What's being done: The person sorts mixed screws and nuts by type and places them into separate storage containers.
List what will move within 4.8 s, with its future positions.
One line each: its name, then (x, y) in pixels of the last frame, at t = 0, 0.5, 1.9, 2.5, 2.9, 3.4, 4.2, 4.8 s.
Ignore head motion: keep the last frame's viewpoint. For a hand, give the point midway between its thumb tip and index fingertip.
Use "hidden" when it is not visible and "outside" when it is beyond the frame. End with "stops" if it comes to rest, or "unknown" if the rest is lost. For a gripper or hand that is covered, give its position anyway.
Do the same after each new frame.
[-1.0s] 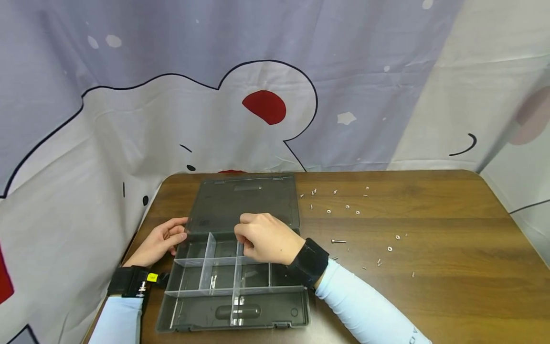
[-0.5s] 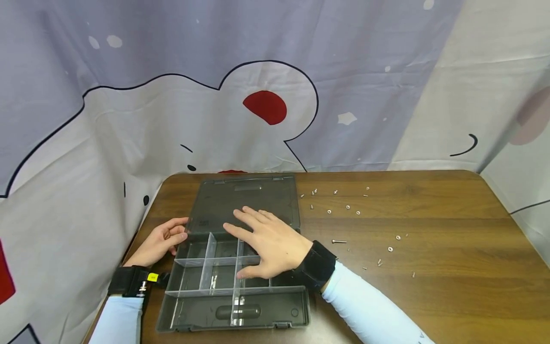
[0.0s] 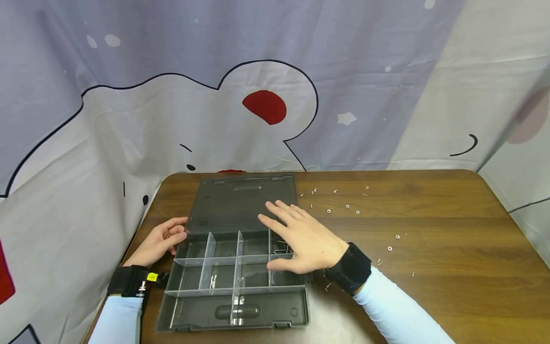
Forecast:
long silver bolt: hidden hidden (334, 242) (309, 256) (292, 269) (283, 284) stops
right hand: (261, 238) (310, 232) (339, 243) (313, 254) (297, 265) (280, 272) (298, 263) (326, 258)

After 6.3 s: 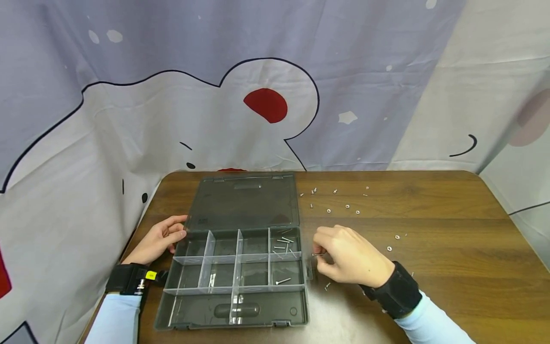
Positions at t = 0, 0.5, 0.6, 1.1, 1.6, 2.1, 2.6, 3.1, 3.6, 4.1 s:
long silver bolt: (318, 254) (299, 264) (298, 266) (294, 269) (282, 284) stops
right hand: (316, 253) (299, 262) (298, 264) (287, 267) (283, 265) (294, 241) (306, 214) (308, 210) (315, 221) (314, 231)

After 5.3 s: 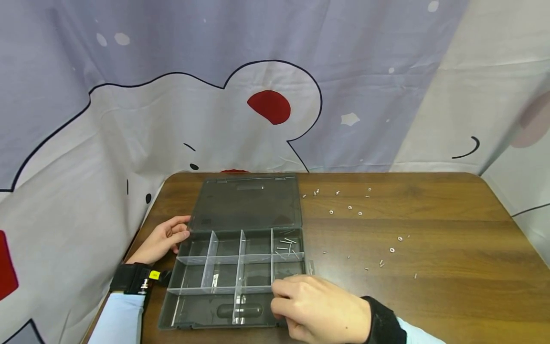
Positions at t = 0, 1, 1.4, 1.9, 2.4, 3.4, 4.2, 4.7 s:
short silver screw: (304, 196) (304, 196) (304, 196) (304, 196) (304, 198) hidden hidden (295, 307)
right hand: (289, 312) (273, 287) (293, 221) (302, 197) (301, 199) (309, 231) (295, 307) (279, 312)

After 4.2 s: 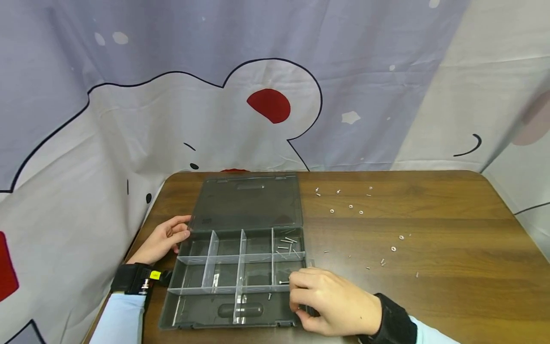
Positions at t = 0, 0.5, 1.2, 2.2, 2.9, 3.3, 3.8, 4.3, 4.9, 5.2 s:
short silver screw: (339, 191) (339, 191) (339, 191) hidden (338, 192) (331, 194) (320, 196) hidden hidden hidden
right hand: (295, 307) (280, 312) (283, 300) (322, 198) (331, 192) (334, 196) (322, 211) (300, 270) (290, 306) (291, 308)

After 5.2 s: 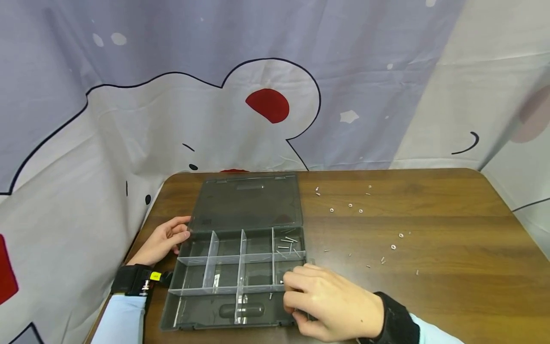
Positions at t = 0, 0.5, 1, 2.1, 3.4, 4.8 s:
right hand: (293, 307) (283, 311) (276, 322) (297, 216) (322, 194) (297, 258)

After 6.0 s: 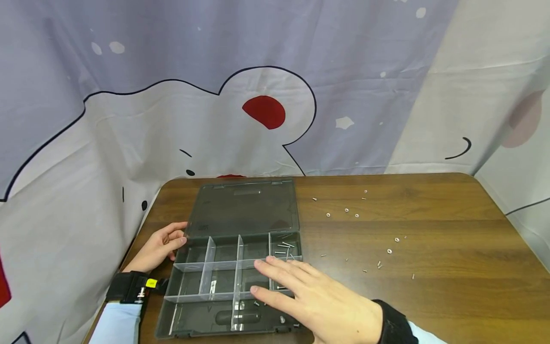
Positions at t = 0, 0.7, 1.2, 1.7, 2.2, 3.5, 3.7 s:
right hand: (265, 320) (268, 310) (280, 254) (302, 205) (307, 203) (303, 232) (297, 251)

